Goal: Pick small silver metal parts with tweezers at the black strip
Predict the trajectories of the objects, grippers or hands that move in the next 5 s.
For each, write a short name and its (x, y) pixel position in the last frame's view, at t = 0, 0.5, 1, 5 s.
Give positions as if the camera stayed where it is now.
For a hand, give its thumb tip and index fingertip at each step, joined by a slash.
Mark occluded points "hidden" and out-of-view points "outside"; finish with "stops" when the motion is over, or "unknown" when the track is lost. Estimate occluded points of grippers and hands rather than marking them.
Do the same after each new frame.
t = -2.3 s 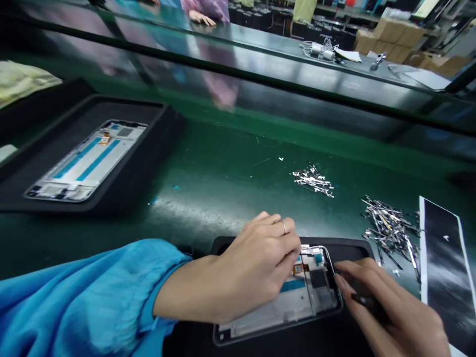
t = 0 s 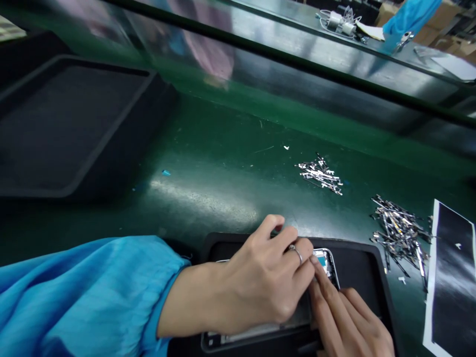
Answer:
left hand: (303, 264)/(299, 268) (292, 250)/(286, 272) (282, 249)/(279, 272) outside
right hand: (333, 312)/(307, 284) (324, 303)/(306, 284) (324, 302)/(304, 282) outside

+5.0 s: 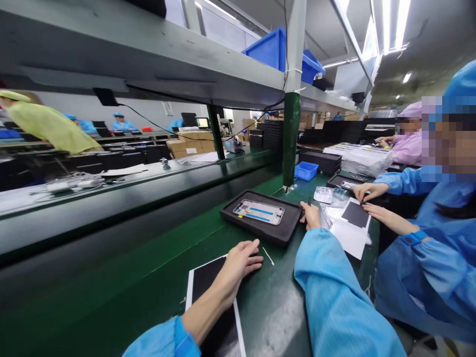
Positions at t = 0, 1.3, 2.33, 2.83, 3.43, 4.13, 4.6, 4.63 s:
right hand: (300, 200)/(301, 201) outside outside outside outside outside outside outside

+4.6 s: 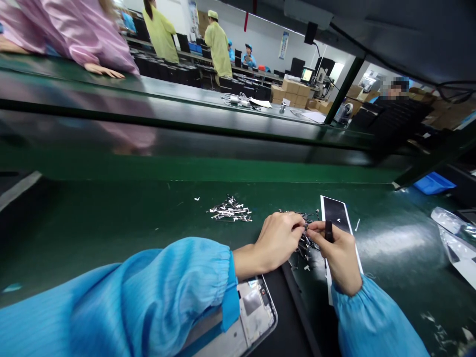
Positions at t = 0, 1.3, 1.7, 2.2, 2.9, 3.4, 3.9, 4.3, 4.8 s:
black tweezers: (329, 234) (344, 266) (362, 300) (419, 327) (420, 338) (385, 307) (368, 271) (377, 280) (387, 292)
thin silver and black metal part: hidden (307, 254) (317, 275) (363, 297) hidden hidden (337, 260) (338, 254) (358, 279)
left hand: (300, 227)/(307, 233) (303, 238)/(305, 243) (313, 256)/(316, 263) (355, 287)/(360, 299) (313, 265)/(320, 271) (330, 261)/(335, 270) (332, 264)/(337, 261) (321, 252)/(327, 247) (353, 273)/(357, 274)
right hand: (308, 229)/(307, 231) (313, 254)/(310, 272) (324, 289)/(319, 295) (375, 305)/(380, 330) (401, 334)/(391, 330) (371, 297)/(368, 310) (348, 263)/(348, 276) (358, 261)/(355, 273) (365, 282)/(363, 294)

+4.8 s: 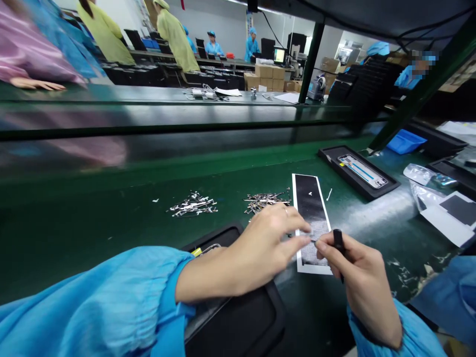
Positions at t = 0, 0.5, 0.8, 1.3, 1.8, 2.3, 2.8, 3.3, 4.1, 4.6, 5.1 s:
black tweezers: (339, 248) (386, 281) (388, 290) (387, 283) (385, 287) (397, 289) (381, 283) (383, 284) (361, 279) (365, 281) (368, 284)
thin silver and black metal part: (313, 242) (327, 267) (330, 270) (334, 273) (330, 273) (334, 275) (325, 273) (319, 268) (331, 272) (333, 274) (335, 273)
left hand: (306, 238)/(312, 238) (318, 265)/(316, 279) (321, 283)/(327, 288) (314, 295)/(324, 299) (314, 301)/(321, 300) (320, 273)/(325, 287) (320, 275)/(330, 278) (312, 266)/(323, 273) (329, 266)/(344, 279) (330, 278)/(336, 294) (323, 275)/(328, 290)
right hand: (319, 243)/(320, 254) (367, 277)/(360, 284) (366, 291)/(363, 290) (365, 274)/(358, 277) (357, 276)/(358, 275) (373, 274)/(377, 275) (360, 271)/(362, 272) (368, 273)/(367, 274) (365, 271)/(359, 277) (375, 273)/(369, 273) (378, 275)/(373, 279)

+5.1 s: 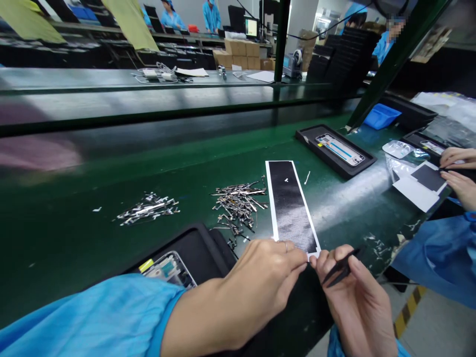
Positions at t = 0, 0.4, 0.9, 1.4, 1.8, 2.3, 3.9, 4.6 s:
black tweezers: (340, 268) (340, 273) (349, 293) (351, 304) (356, 271) (352, 271) (353, 274) (198, 340)
thin silver and black metal part: (309, 261) (315, 266) (321, 292) (309, 290) (299, 271) (296, 270) (277, 268) hidden
left hand: (297, 265)/(303, 277) (317, 275)/(313, 280) (314, 309)/(323, 307) (307, 291)/(307, 312) (301, 278)/(302, 284) (298, 277)/(299, 283) (296, 244)/(299, 256) outside
right hand: (350, 258)/(345, 262) (346, 261)/(343, 263) (356, 282)/(349, 284) (351, 303)/(345, 297) (338, 266)/(339, 261) (331, 260)/(331, 262) (322, 270)/(322, 271) outside

